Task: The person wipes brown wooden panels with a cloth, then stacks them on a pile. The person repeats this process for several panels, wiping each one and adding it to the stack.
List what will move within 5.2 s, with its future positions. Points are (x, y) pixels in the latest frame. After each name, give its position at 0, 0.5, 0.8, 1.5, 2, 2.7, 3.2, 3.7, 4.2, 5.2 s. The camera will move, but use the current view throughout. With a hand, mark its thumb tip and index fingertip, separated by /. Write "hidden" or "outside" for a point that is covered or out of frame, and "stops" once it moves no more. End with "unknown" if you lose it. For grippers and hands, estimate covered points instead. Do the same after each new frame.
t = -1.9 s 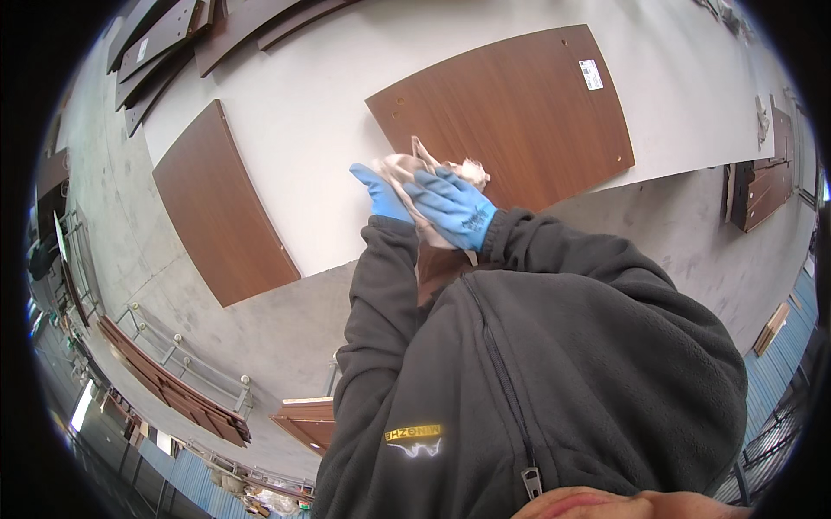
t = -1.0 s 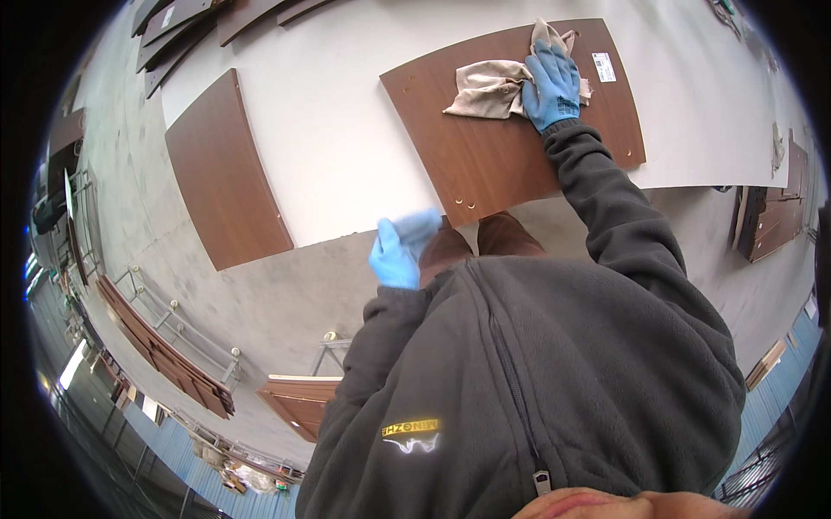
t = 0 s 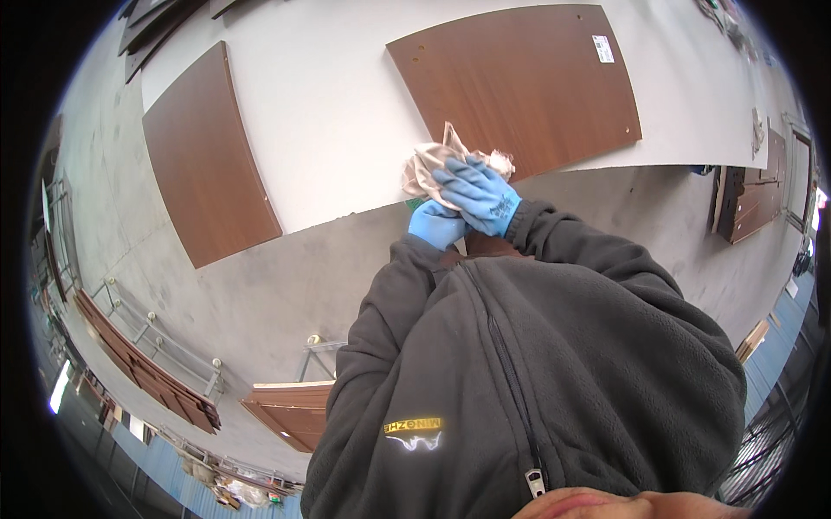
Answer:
beige cloth: (444, 166) (572, 219) (472, 130) (493, 137) (679, 127) (676, 74) (668, 65) (712, 55) (557, 62) (487, 55)
wide brown wooden panel: (519, 91) (519, 91) (519, 91) (523, 89) (550, 92) (581, 69) (567, 70) (591, 43) (571, 89) (563, 94)
left hand: (472, 219)/(472, 209) (417, 171)/(476, 184) (408, 173)/(459, 179) (428, 174)/(445, 179) (436, 175)/(452, 179) (528, 166)/(568, 196) (466, 160)/(437, 97) (522, 80)/(526, 63) (470, 93)/(479, 87) (464, 118)/(462, 107)
right hand: (461, 199)/(438, 183) (574, 214)/(563, 198) (482, 176)/(466, 156) (511, 169)/(501, 147) (687, 141)/(693, 129) (684, 50)/(693, 30) (690, 25)/(683, 24) (740, 59)/(731, 38) (550, 100)/(551, 68) (494, 68)/(487, 48)

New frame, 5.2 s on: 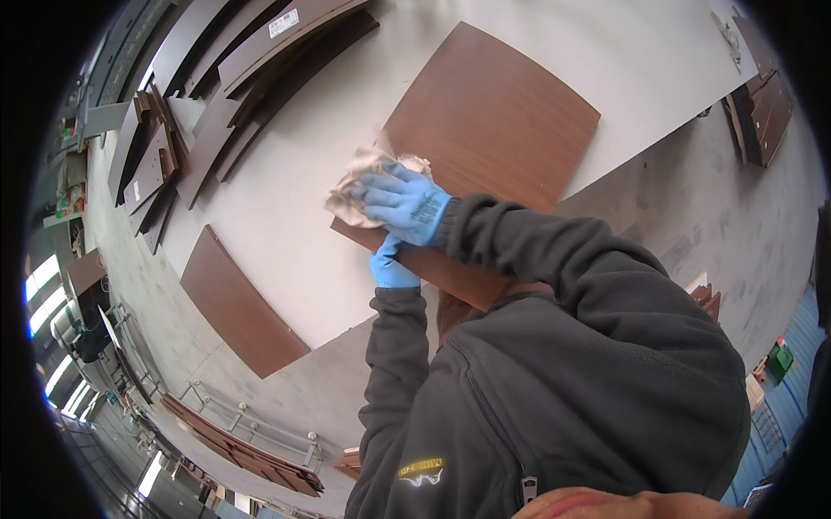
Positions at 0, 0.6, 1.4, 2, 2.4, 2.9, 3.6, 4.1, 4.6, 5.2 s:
beige cloth: (370, 184) (431, 246) (550, 75) (396, 109) (496, 37) (552, 64) (598, 125) (542, 12) (374, 10) (307, 247)
wide brown wooden panel: (474, 158) (462, 160) (450, 156) (456, 156) (451, 159) (453, 158) (430, 123) (419, 116) (400, 173) (420, 196)
left hand: (395, 231)/(394, 216) (382, 222)/(390, 212) (375, 222)/(380, 213) (377, 224)/(378, 215) (376, 225)/(379, 218) (377, 225)/(382, 217) (354, 283)/(339, 251) (283, 159)/(299, 126) (339, 231)/(357, 206) (387, 262)/(391, 239)
right hand: (383, 192)/(366, 179) (446, 274)/(432, 271) (510, 99)/(504, 88) (401, 139)/(387, 126) (489, 61)/(485, 49) (551, 94)/(546, 79) (586, 112)/(564, 105) (511, 11)/(501, 11) (391, 10)/(394, 5) (316, 239)/(292, 243)

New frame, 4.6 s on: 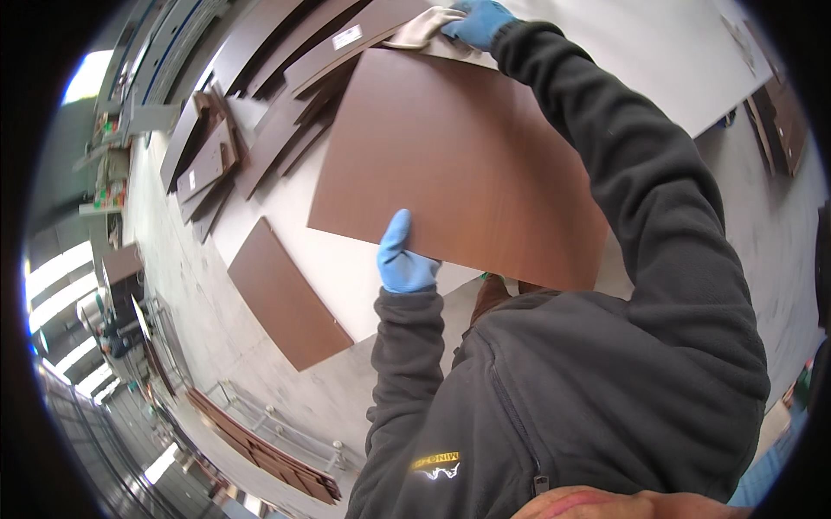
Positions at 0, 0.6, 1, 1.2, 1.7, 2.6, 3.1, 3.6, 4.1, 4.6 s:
beige cloth: (428, 30) (365, 236) (428, 225) (523, 150) (553, 154) (489, 195) (633, 155) (609, 129) (522, 154) (516, 160)
wide brown wooden panel: (454, 169) (466, 196) (472, 197) (482, 200) (484, 195) (472, 178) (471, 169) (449, 179) (287, 305) (276, 315)
left hand: (400, 216)/(416, 197) (438, 253)/(442, 234) (436, 247)/(442, 234) (440, 246)/(451, 233) (418, 232)/(429, 221) (411, 224)/(422, 215) (416, 214)/(425, 206) (403, 242)/(414, 226) (316, 346)/(313, 330) (299, 322)/(303, 320)
right hand: (443, 30)/(445, 26) (374, 229)/(351, 230) (459, 237)/(436, 224) (537, 166)/(522, 141) (558, 162)/(549, 140) (502, 227)/(479, 207) (624, 172)/(631, 141) (620, 144)/(620, 128) (533, 158)/(531, 149) (529, 159)/(529, 155)

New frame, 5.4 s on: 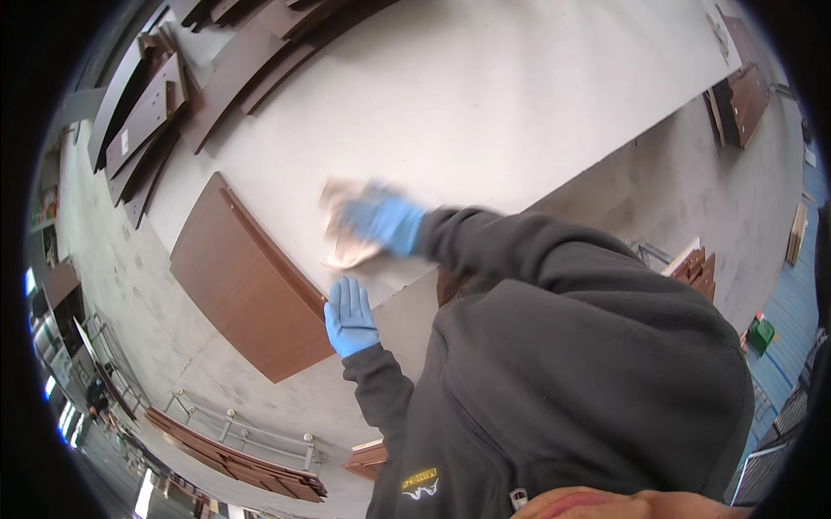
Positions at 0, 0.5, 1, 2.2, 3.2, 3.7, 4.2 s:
beige cloth: (351, 223) (636, 98) (281, 159) (676, 196) (558, 23) (681, 83) outside
left hand: (323, 305)/(335, 285) (284, 311)/(282, 290) (331, 384)/(330, 365) (373, 198)/(381, 183) (419, 135)/(421, 135) (403, 137)/(404, 141) (397, 146)/(396, 149)
right hand: (366, 234)/(340, 224) (635, 98)/(630, 92) (295, 156)/(287, 142) (667, 168)/(673, 164) (559, 50)/(549, 36) (674, 69)/(670, 67) outside

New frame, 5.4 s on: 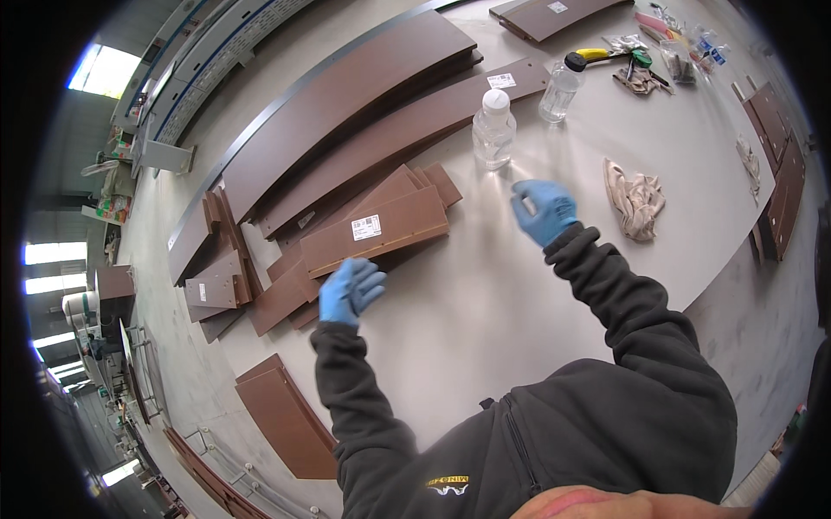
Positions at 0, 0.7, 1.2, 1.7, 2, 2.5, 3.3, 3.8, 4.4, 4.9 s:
clear bottle with white cap: (493, 131) (511, 115) (545, 95) stops
long brown wooden panel: (338, 101) (338, 101) (338, 101) (327, 108) (326, 114) (303, 99) (502, 315) (711, 364) (768, 351) (808, 277)
left hand: (344, 259)/(361, 259) (394, 254)/(361, 212) (275, 222)/(262, 213) (242, 211)/(240, 221) (237, 214)/(239, 214) (210, 228)/(214, 225) (267, 435)/(261, 408) (466, 343)/(449, 316) (757, 252)/(753, 240) (802, 197)/(799, 191)
right hand: (514, 203)/(520, 180) (505, 131)/(517, 109) (496, 150)/(508, 135) (463, 32)/(501, 26) (483, 31)/(502, 25) outside (715, 159)/(703, 141) (761, 391)/(765, 376) (742, 426)/(742, 416) (785, 376)/(783, 372)

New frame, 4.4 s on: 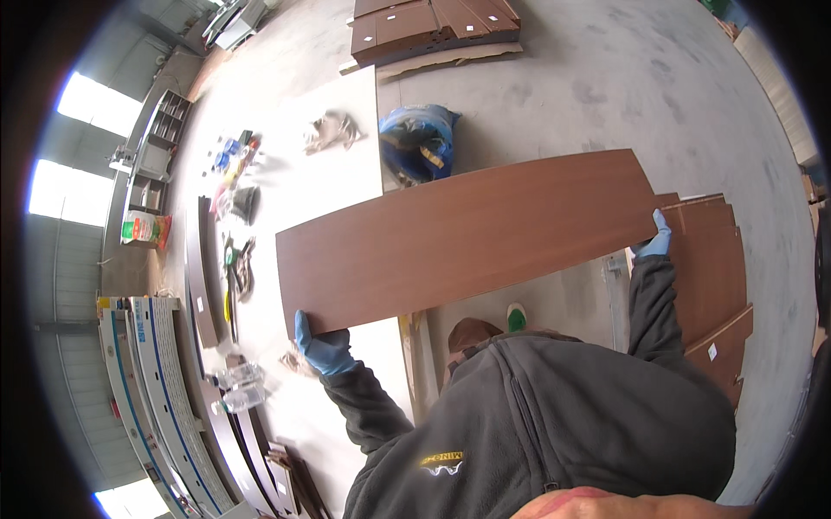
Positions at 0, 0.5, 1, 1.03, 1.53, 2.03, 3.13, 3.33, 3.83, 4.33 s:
long brown wooden panel: (474, 236) (440, 55) (447, 11) (445, 9) (414, 16) (387, 25) (389, 30) (388, 31) (387, 33) (388, 21)
left hand: (294, 315)/(299, 295) (310, 97)/(315, 90) (369, 27)/(371, 26) (368, 26)/(370, 25) (347, 47)/(348, 50) (333, 54)/(336, 57) (338, 55)/(341, 59) (339, 55)/(342, 58) (340, 57)/(344, 60) (335, 52)/(337, 55)
right hand: (656, 209)/(644, 201) (618, 85)/(615, 86) (561, 29)/(564, 31) (557, 25)/(559, 27) (486, 3)/(491, 7) (444, 12)/(450, 15) (439, 21)/(444, 22) (440, 23)/(445, 25) (441, 24)/(445, 26) (440, 11)/(446, 13)

